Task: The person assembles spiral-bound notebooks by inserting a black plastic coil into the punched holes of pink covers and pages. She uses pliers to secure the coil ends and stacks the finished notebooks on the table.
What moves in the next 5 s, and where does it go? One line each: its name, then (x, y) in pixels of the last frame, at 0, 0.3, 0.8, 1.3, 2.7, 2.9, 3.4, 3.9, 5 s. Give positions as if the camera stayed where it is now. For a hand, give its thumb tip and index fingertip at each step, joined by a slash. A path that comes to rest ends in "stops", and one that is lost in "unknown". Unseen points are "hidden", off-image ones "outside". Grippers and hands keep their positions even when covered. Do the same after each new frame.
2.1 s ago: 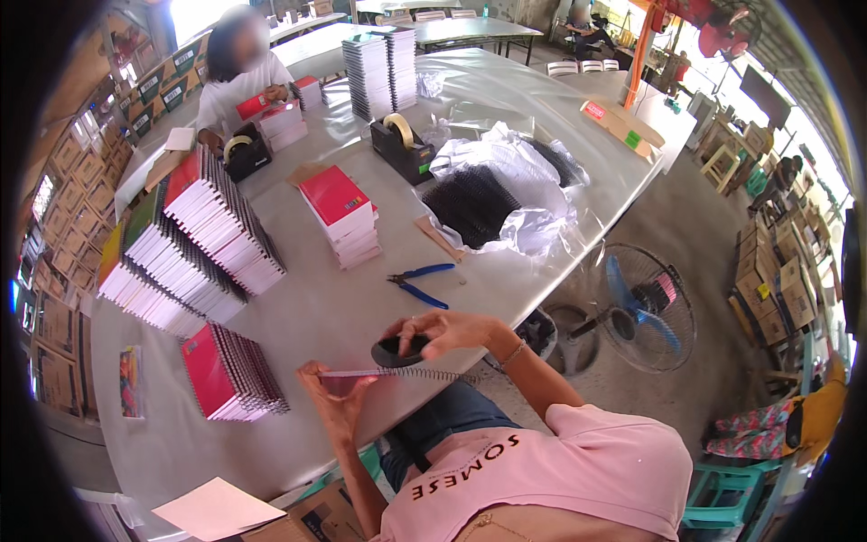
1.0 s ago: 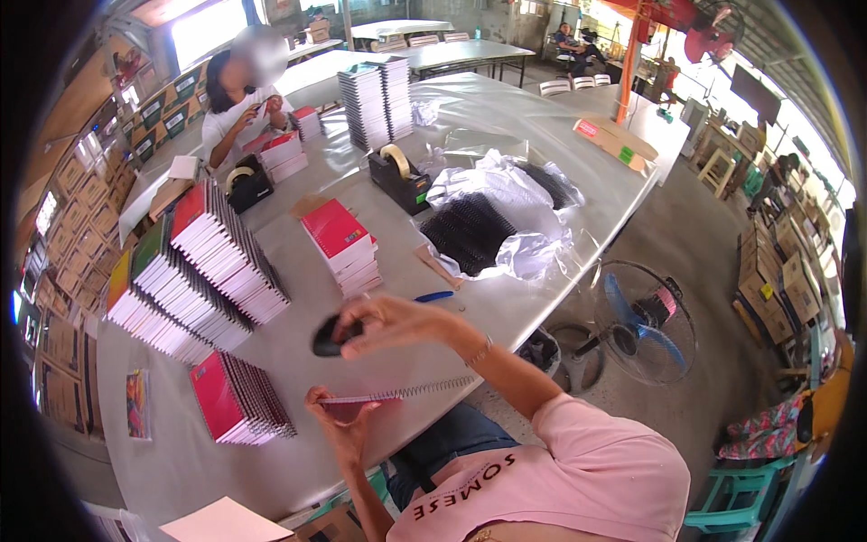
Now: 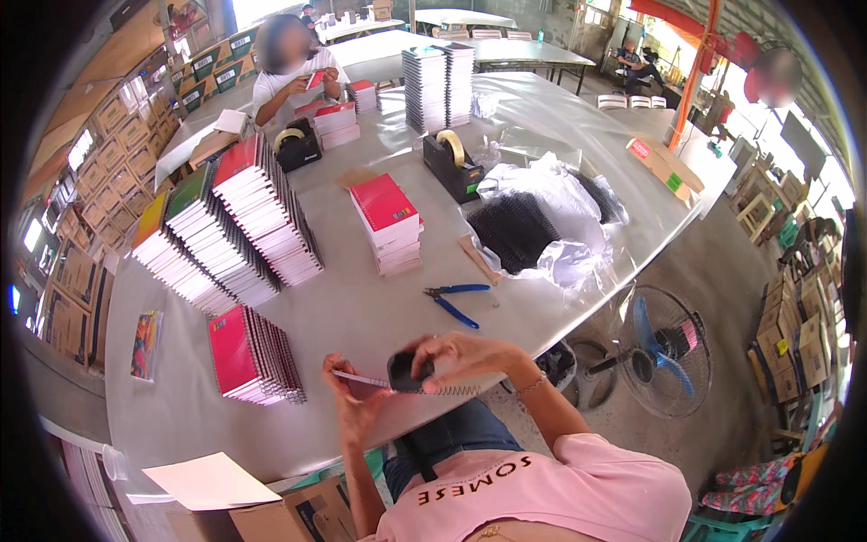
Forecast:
pink notebook: (366, 388) (364, 390) (361, 387) (393, 382) (379, 366) (377, 365) (386, 362) (388, 358) (303, 346)
black rounded rubbing pad: (409, 370) (406, 391) (399, 391) (405, 329) (401, 321) stops
blue-handled pliers: (452, 298) (452, 298) (452, 298) (452, 298) (452, 298) (452, 298) (434, 341) (378, 399) (445, 325)
black spiral coil: (427, 392) (407, 398) (405, 395) (398, 377) (377, 357) (375, 355) (382, 351) (385, 346) (283, 328)
left hand: (397, 392)/(340, 356) (394, 394)/(344, 358) (382, 391)/(348, 360) (386, 380)/(357, 357) (359, 382)/(350, 373) (362, 379)/(353, 371) (367, 372)/(358, 361) (366, 370)/(361, 358) (281, 372)/(267, 360)
right hand: (429, 396)/(419, 381) (435, 416)/(420, 399) (422, 413)/(411, 398) (402, 353)/(406, 330) (457, 329)/(472, 286) (463, 323)/(474, 285) (448, 362)/(438, 334) (396, 420)/(392, 376) (451, 337)/(451, 313)

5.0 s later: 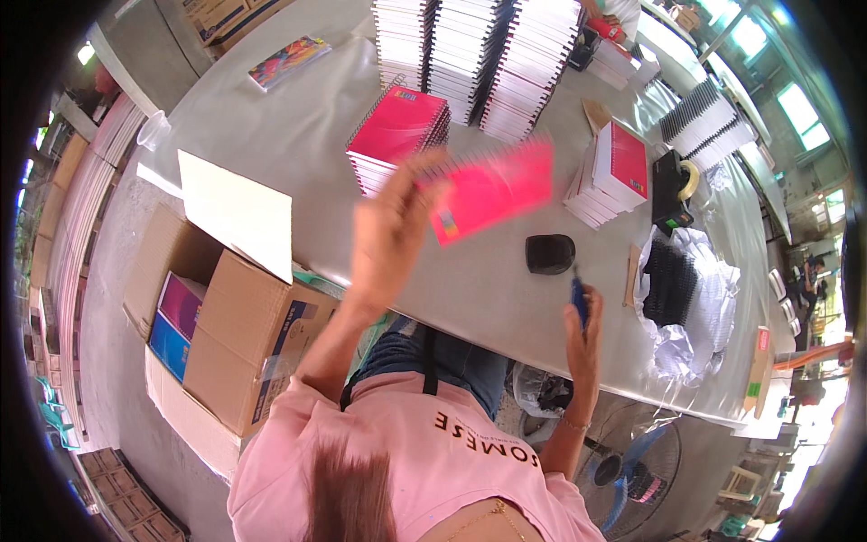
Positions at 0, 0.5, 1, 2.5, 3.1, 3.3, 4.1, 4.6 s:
pink notebook: (490, 190) (398, 120) stops
pink notebook: (627, 160) (627, 160) (627, 160) (633, 157) (484, 245) (471, 254) (465, 261) (464, 260)
blue-handled pliers: (580, 295) (596, 294) (601, 299) stops
black spiral coil: (485, 157) (370, 103) (376, 104) hidden hidden hidden hidden hidden
left hand: (442, 188)/(439, 165) (363, 125)/(347, 131) (344, 118)/(364, 119) (523, 205)/(518, 180) (480, 246)/(494, 241) (467, 256)/(488, 247) (500, 288)/(485, 258) (506, 280)/(486, 260)
right hand: (566, 306)/(581, 289) (583, 302)/(610, 291) (630, 241)/(642, 231) (641, 184)/(653, 181) (685, 296)/(697, 295) (673, 316)/(684, 315) (676, 315)/(684, 314) (700, 313)/(705, 312)

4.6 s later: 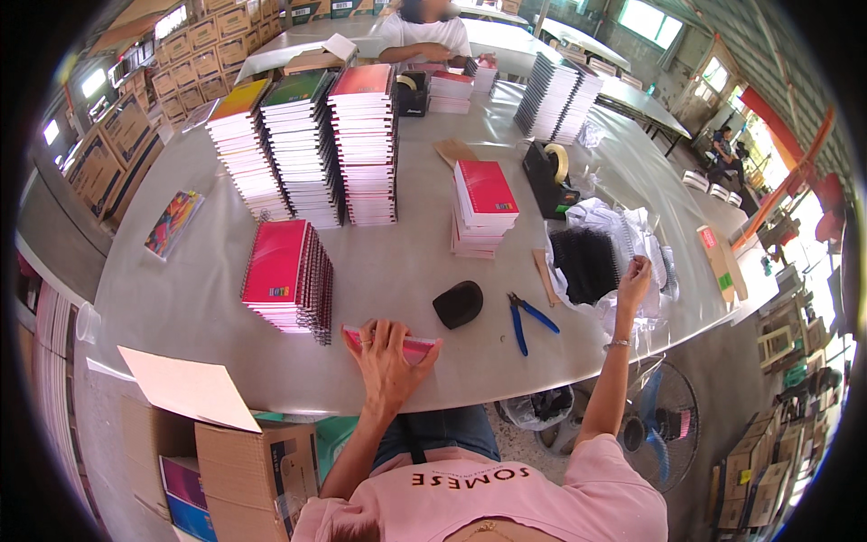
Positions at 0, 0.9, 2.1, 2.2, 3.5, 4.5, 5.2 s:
pink notebook: (390, 346) (389, 339) (389, 342) (390, 342) (396, 337) (392, 344) (366, 332)
black rounded rubbing pad: (458, 305) (458, 305) (458, 305) (458, 305) (456, 304) (470, 347) (444, 357)
black spiral coil: (627, 259) (469, 339) (468, 344) (469, 342) (461, 349) (464, 373) (441, 368)
left hand: (433, 344)/(406, 338) (430, 351)/(418, 336) (423, 349)/(424, 323) (423, 349)/(424, 322) (421, 348)/(382, 323) (412, 357)/(380, 319) (397, 343)/(376, 314)
right hand: (630, 262)/(634, 258) (444, 343)/(440, 332) (442, 348)/(440, 331) (442, 346)/(441, 330) (444, 330)/(460, 299) (485, 371)/(461, 357) (442, 362)/(435, 348)

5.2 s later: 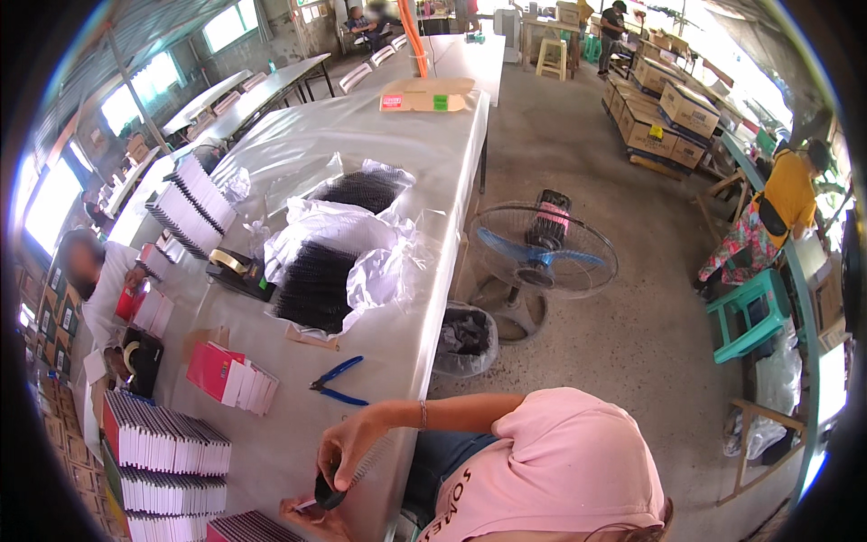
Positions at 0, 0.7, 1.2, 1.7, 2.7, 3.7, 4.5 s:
pink notebook: (314, 508) (314, 515) (319, 504) (326, 498) (308, 492) (323, 483) (324, 487)
black rounded rubbing pad: (329, 489) (330, 503) (320, 469) (318, 477) (313, 433) stops
black spiral coil: (351, 481) (357, 493) (339, 484) (346, 482) (329, 457) stops
left hand: (326, 495)/(302, 492) (319, 498)/(282, 498) (321, 500)/(283, 494) (312, 504)/(296, 492) (301, 501)/(297, 492) (298, 504)/(299, 498) (302, 506)/(301, 503)
right hand: (339, 485)/(335, 473) (344, 496)/(339, 493) (328, 485)/(333, 477) (320, 477)/(329, 473) (316, 500)/(302, 487) (309, 500)/(303, 492) (311, 503)/(304, 494)

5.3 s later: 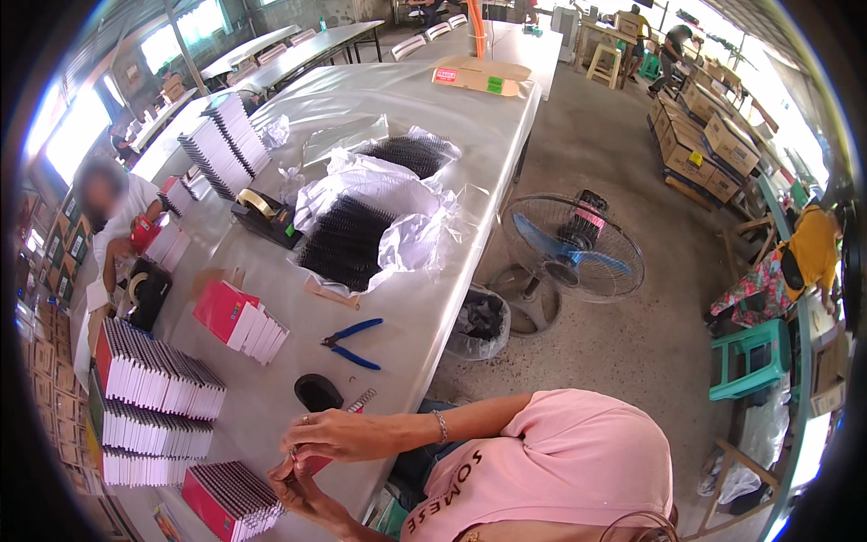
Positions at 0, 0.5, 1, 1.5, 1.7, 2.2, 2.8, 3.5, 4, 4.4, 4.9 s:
black spiral coil: (337, 421) (338, 423) (339, 422) (338, 429) (336, 431) (334, 435) (333, 437) (326, 440) (326, 437) (322, 436) (309, 445)

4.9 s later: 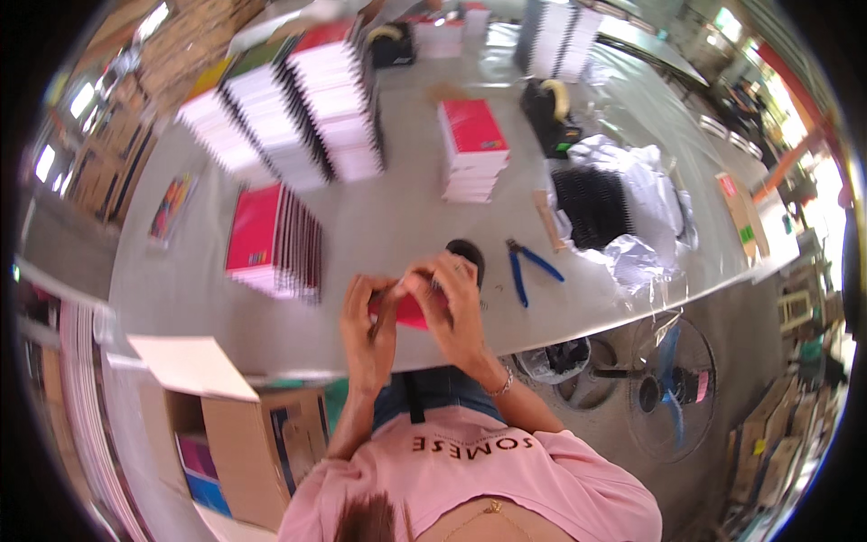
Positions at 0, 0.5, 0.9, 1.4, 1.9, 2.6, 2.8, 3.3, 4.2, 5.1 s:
pink notebook: (408, 308) (398, 305) (383, 294) (266, 238) (254, 224) stops
black spiral coil: (427, 294) (416, 277) (409, 265) (330, 216) (285, 212) (286, 224) hidden hidden hidden hidden
left hand: (396, 289)/(390, 290) (395, 288)/(392, 281) (370, 285)/(361, 274) (226, 227)/(215, 202) (216, 233)/(230, 220) (227, 225)/(233, 214) (231, 227)/(235, 214) (229, 232)/(236, 215) (398, 237)/(409, 230) (389, 235)/(398, 233)
right hand: (413, 284)/(413, 279) (405, 276)/(405, 267) (398, 273)/(402, 244) (303, 180)/(291, 138) (273, 181)/(275, 166) (270, 202)/(301, 187) (268, 207)/(301, 191) (263, 211)/(291, 195) (356, 253)/(360, 245) (362, 263)/(361, 251)

